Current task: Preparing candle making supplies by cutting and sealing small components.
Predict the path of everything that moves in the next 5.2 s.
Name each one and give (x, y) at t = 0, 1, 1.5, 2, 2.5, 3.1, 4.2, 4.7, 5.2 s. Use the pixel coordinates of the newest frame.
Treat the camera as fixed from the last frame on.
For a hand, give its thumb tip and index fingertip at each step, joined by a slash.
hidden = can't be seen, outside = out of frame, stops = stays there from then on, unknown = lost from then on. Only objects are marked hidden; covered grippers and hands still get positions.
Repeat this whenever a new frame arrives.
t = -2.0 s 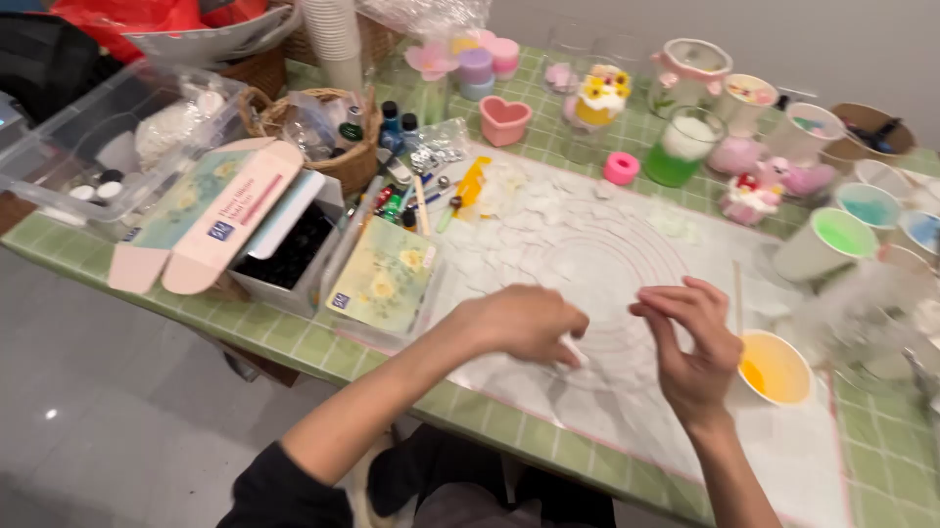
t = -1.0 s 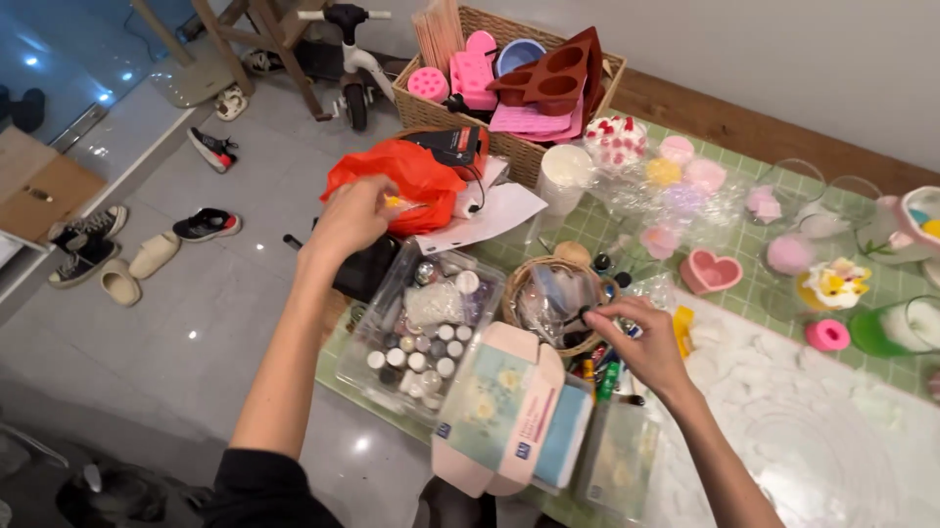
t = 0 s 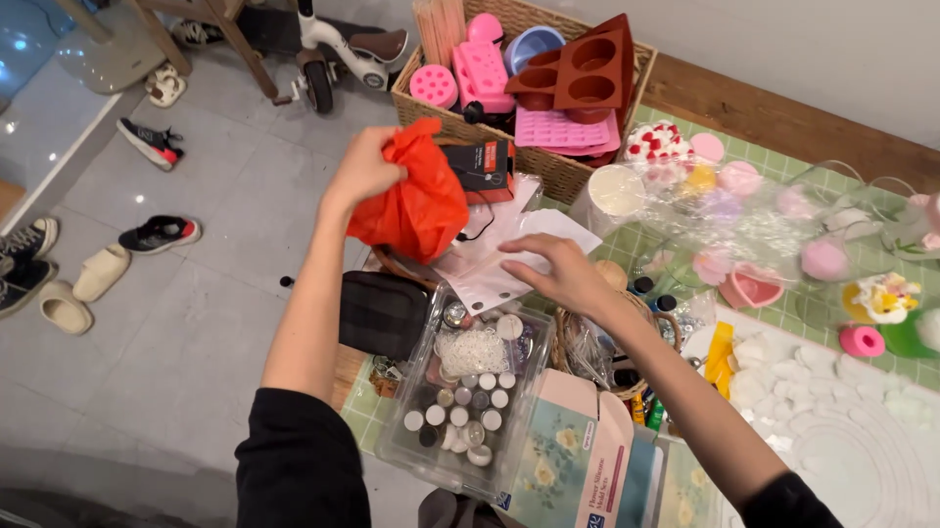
red plastic bag: (411, 194) (429, 228) (426, 217) (417, 206) (426, 216) (427, 209) stops
clear plastic packet with blue mark: hidden hidden hidden hidden (437, 226) (455, 229) (640, 351) (680, 387) (687, 382)
left hand: (402, 169)/(412, 143) (456, 220)/(445, 186) (391, 163)/(382, 157) (405, 229)/(409, 214) (430, 204)/(432, 201) (454, 204)/(448, 220) (624, 341)/(619, 338) (648, 339)/(652, 344) (650, 331)/(655, 333)
right hand: (507, 269)/(502, 249) (477, 232)/(501, 201) (495, 225)/(511, 188) (426, 272)/(420, 261) (456, 252)/(470, 189) (469, 243)/(468, 211) (661, 361)/(643, 361) (688, 423)/(696, 426) (769, 417)/(713, 387)

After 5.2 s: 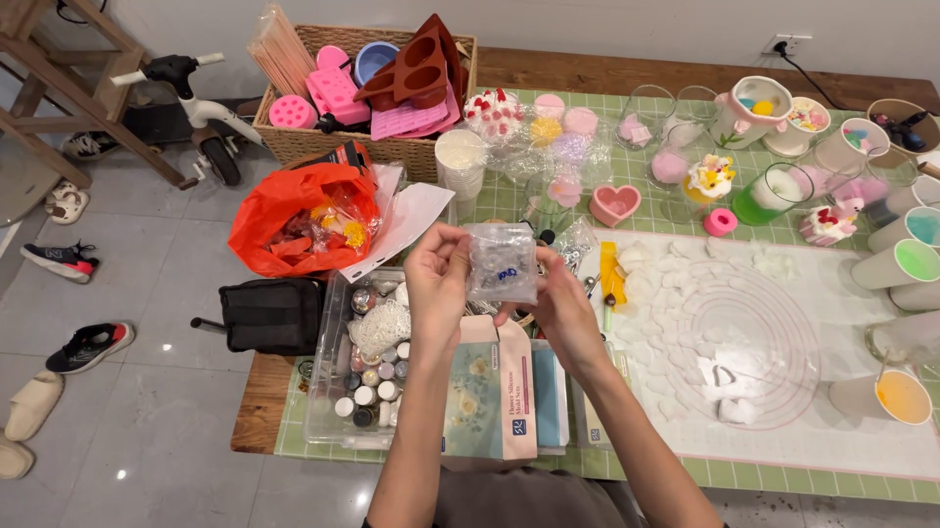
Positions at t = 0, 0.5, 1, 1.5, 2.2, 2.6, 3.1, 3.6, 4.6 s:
clear plastic packet with blue mark: (501, 264) (507, 264) (504, 262) (515, 276) (515, 286) (518, 290) (519, 262) (529, 270) (525, 262)
left hand: (468, 239)/(472, 238) (478, 236)/(479, 244) (467, 242)/(489, 241) (493, 266)/(503, 253) (513, 245)/(507, 254) (514, 253)/(510, 258) (508, 259)/(489, 223) (524, 253)/(510, 252) (512, 269)/(518, 254)
right hand: (552, 262)/(515, 259) (523, 272)/(503, 263) (531, 264)/(542, 265) (541, 257)/(526, 239) (533, 284)/(536, 275) (540, 276)/(539, 264) (543, 285)/(535, 217) (527, 301)/(542, 222) (540, 269)/(540, 248)

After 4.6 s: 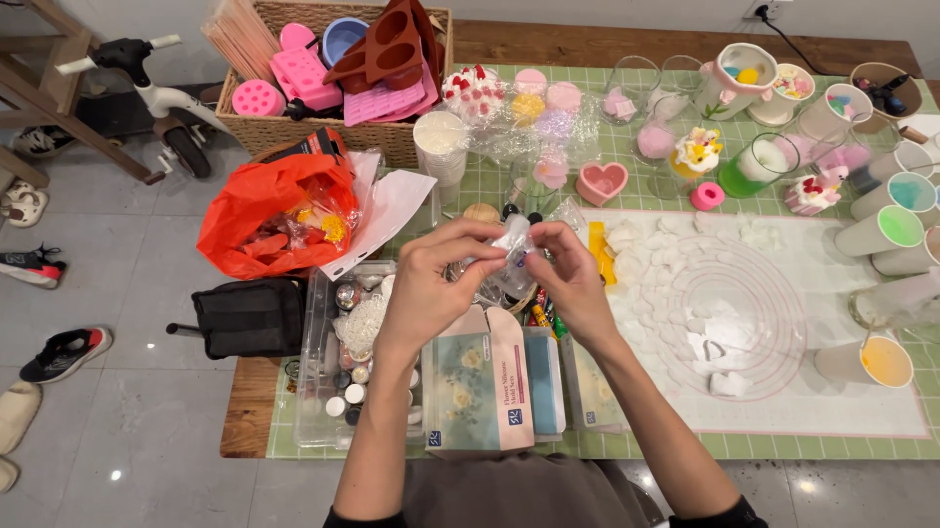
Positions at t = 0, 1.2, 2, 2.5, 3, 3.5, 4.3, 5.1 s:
clear plastic packet with blue mark: (511, 254) (531, 274) (538, 262) (523, 264) (588, 264) (828, 345) outside outside
left hand: (497, 263)/(503, 247) (518, 269)/(517, 262) (515, 254)/(513, 250) (493, 246)/(491, 250) (555, 272)/(557, 264) (783, 344)/(782, 339) outside outside
right hand: (527, 259)/(526, 237) (519, 282)/(524, 257) (534, 258)/(542, 231) (508, 278)/(524, 238) (590, 272)/(598, 238) (821, 367)/(849, 312) outside outside

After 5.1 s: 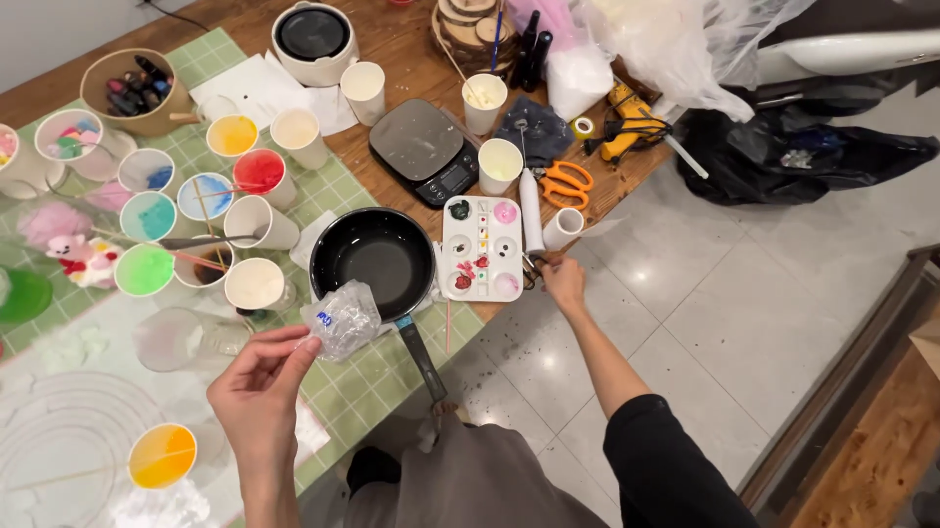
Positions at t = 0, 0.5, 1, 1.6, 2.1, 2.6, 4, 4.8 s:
clear plastic packet with blue mark: (342, 320) (359, 324) (384, 322) (228, 371) outside outside outside outside
black-handled scissors: (535, 267) (549, 272) (569, 283) (373, 352) outside outside outside outside
left hand: (311, 346)/(303, 345) (329, 351)/(322, 349) (353, 339)/(345, 340) (195, 402)/(196, 394) outside outside outside outside
right hand: (544, 262)/(549, 264) (565, 254)/(566, 274) (590, 267)/(592, 291) (416, 338)/(421, 366) outside outside outside outside

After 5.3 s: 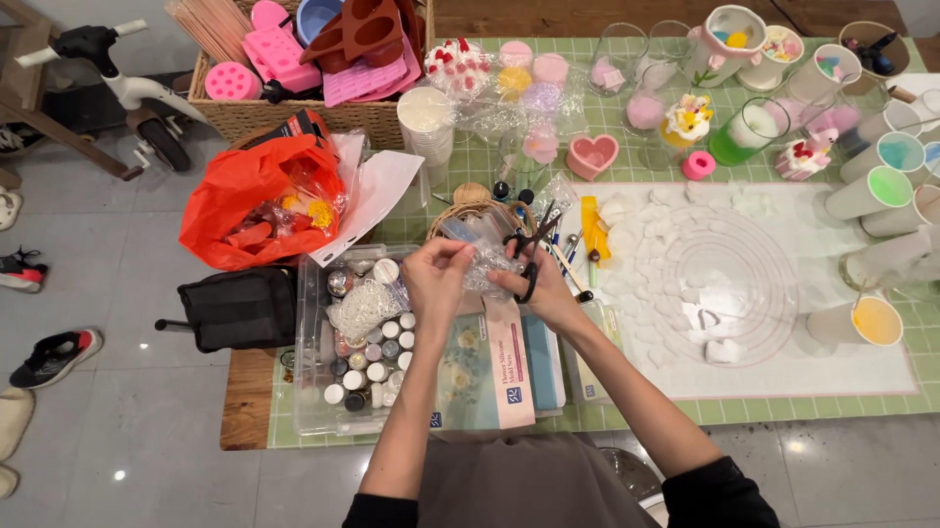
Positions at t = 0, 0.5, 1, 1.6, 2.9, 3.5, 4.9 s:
clear plastic packet with blue mark: (492, 267) (503, 265) (496, 265) (508, 257) (463, 242) (475, 244) (335, 146)
black-handled scissors: (533, 245) (542, 237) (537, 241) (560, 228) (548, 247) (518, 266) (349, 154)
left hand: (469, 248)/(468, 246) (491, 256)/(485, 243) (480, 252)/(479, 254) (478, 241)/(480, 248) (420, 207)/(421, 189) (461, 214)/(457, 195) (286, 220)/(276, 211)
right hand: (490, 278)/(508, 260) (508, 259)/(514, 241) (507, 259)/(508, 252) (538, 225)/(523, 227) (504, 269)/(508, 238) (500, 274)/(495, 239) (329, 168)/(335, 170)

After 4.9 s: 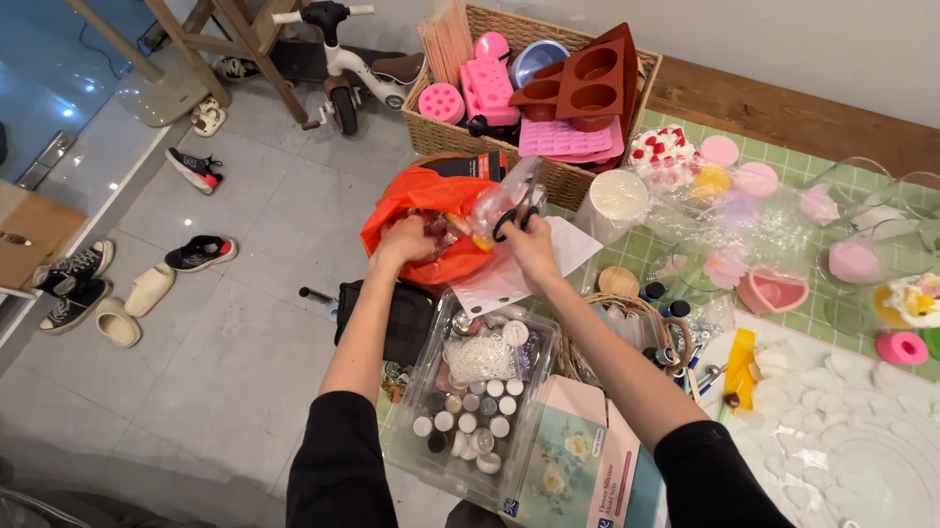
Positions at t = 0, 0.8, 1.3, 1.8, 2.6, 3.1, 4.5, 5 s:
clear plastic packet with blue mark: (507, 197) (528, 203) (523, 203) (478, 216) (409, 237) stops
black-handled scissors: (520, 211) (543, 221) (535, 222) (465, 227) (531, 240) (645, 297) (668, 453) (676, 453)
small clear plastic packet of dark bits: hidden hidden (434, 247) (414, 220) (474, 257) (563, 325) (631, 380) (636, 382)
left hand: (430, 242)/(423, 230) (449, 230)/(452, 213) (429, 229)/(421, 228) (381, 203)/(381, 208) (459, 211)/(460, 224) (542, 294)/(538, 292) (633, 349)/(631, 346) (639, 382)/(628, 341)
right hand: (496, 219)/(500, 220) (515, 226)/(523, 216) (511, 225)/(523, 226) (459, 241)/(475, 235) (500, 237)/(498, 246) (605, 290)/(603, 300) (685, 463)/(645, 502) (700, 460)/(681, 494)

